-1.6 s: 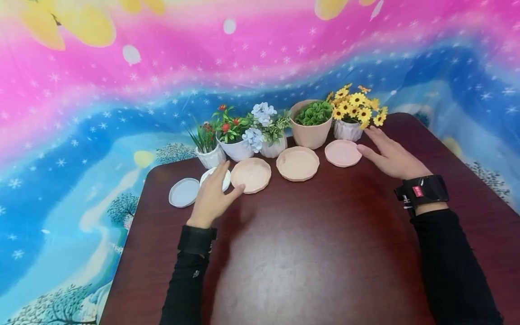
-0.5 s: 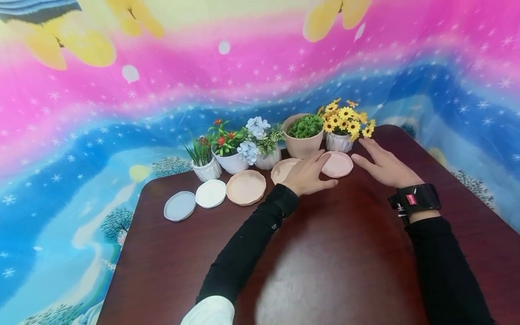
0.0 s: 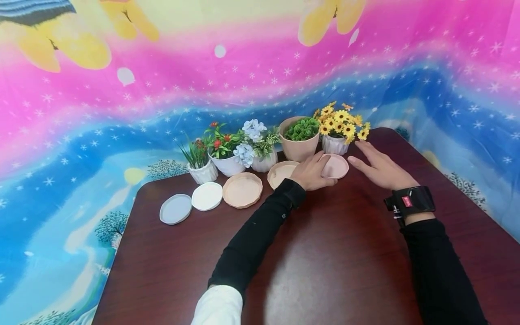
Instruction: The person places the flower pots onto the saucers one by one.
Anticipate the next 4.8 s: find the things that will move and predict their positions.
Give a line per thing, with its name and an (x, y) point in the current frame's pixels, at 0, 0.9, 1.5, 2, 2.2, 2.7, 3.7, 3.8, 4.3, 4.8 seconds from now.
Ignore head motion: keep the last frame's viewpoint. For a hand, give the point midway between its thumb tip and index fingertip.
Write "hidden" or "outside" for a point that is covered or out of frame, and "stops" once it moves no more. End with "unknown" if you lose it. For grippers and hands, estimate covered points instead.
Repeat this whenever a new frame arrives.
pink saucer: (334, 167) (334, 167) (336, 165) (334, 166) (333, 167) (328, 172) (341, 233) (342, 240) (348, 246) (350, 245)
left hand: (337, 168) (339, 165) (339, 165) (338, 166) (337, 167) (332, 170) (346, 233) (347, 240) (353, 247) (355, 246)

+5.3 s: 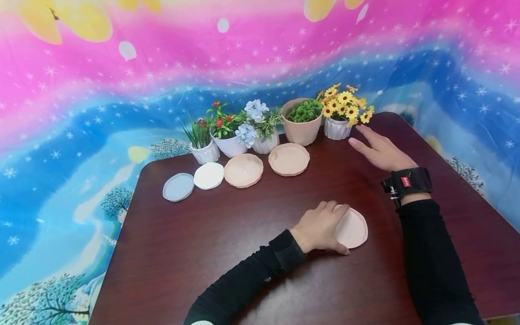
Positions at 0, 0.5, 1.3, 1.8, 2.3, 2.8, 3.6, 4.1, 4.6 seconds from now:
white pot with yellow flowers: (341, 113) (341, 113) (341, 113) (341, 113) (339, 115) (339, 116) (342, 118) (347, 118) (346, 126)
left hand: (352, 230) (352, 231) (343, 228) (338, 227) (339, 230) stops
right hand: (358, 132) (359, 133) (353, 131) (345, 124) (348, 118) (349, 119) (352, 118) (355, 118) (351, 122)

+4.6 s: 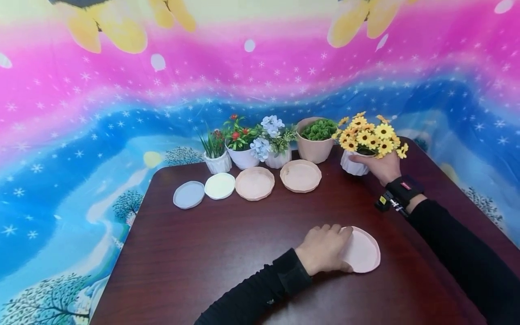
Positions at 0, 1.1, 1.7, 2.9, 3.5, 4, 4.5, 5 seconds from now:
white pot with yellow flowers: (363, 145) (374, 181) (377, 207) hidden (369, 232) (367, 234) (368, 234) (373, 222)
left hand: (354, 251) (353, 247) (350, 247) (358, 247) (356, 250) (356, 253) (352, 247) (344, 240)
right hand: (366, 142) (372, 182) (379, 211) unknown

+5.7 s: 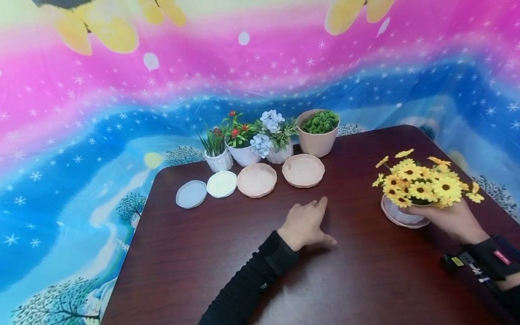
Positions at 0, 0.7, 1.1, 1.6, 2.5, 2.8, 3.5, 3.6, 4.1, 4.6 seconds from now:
pink saucer: (404, 211) (413, 213) stops
white pot with yellow flowers: (417, 190) (426, 191) stops
beige saucer: (303, 171) (303, 171) (303, 171) (303, 171) (305, 171) (306, 172) (307, 174) (306, 174) (314, 178) (327, 189)
left hand: (335, 221) (325, 208) (314, 192) (309, 169) (312, 170) (312, 171) (311, 171) (309, 171) (316, 176) (329, 186)
right hand: (412, 193) (420, 190) (421, 189) (422, 189) (422, 191) (421, 192) (422, 198) (422, 197) (424, 198) (422, 193)

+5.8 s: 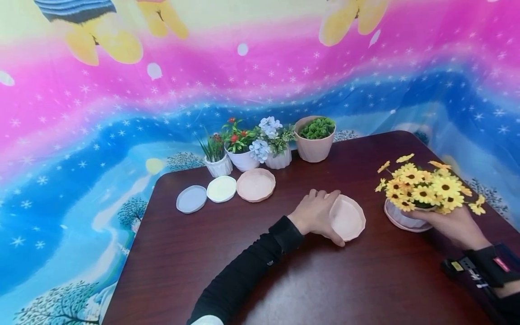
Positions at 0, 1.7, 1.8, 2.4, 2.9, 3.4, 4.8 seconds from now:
left hand: (345, 217) (333, 217) (334, 217) (335, 220) (335, 221) (334, 222) (328, 222)

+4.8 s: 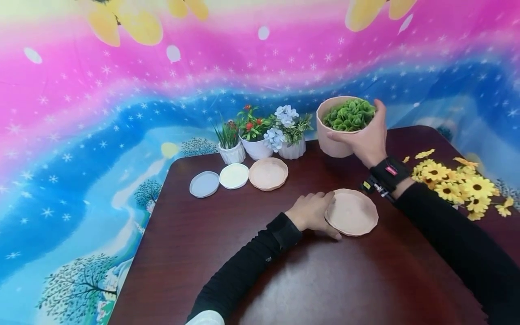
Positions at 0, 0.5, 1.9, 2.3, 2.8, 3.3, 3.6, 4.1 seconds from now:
beige saucer: (351, 212) (351, 212) (349, 217) (349, 217) (348, 216) (354, 216) (362, 215) (371, 216)
beige pot with green plant: (344, 125) (356, 148) (358, 196) (357, 197) (359, 197) (368, 196) (378, 194) (388, 195)
left hand: (342, 215) (338, 214) (339, 215) (339, 214) (339, 214) (328, 205) (309, 190) (279, 173)
right hand: (358, 112) (372, 137) (373, 190) (372, 192) (376, 192) (386, 191) (397, 190) (407, 190)

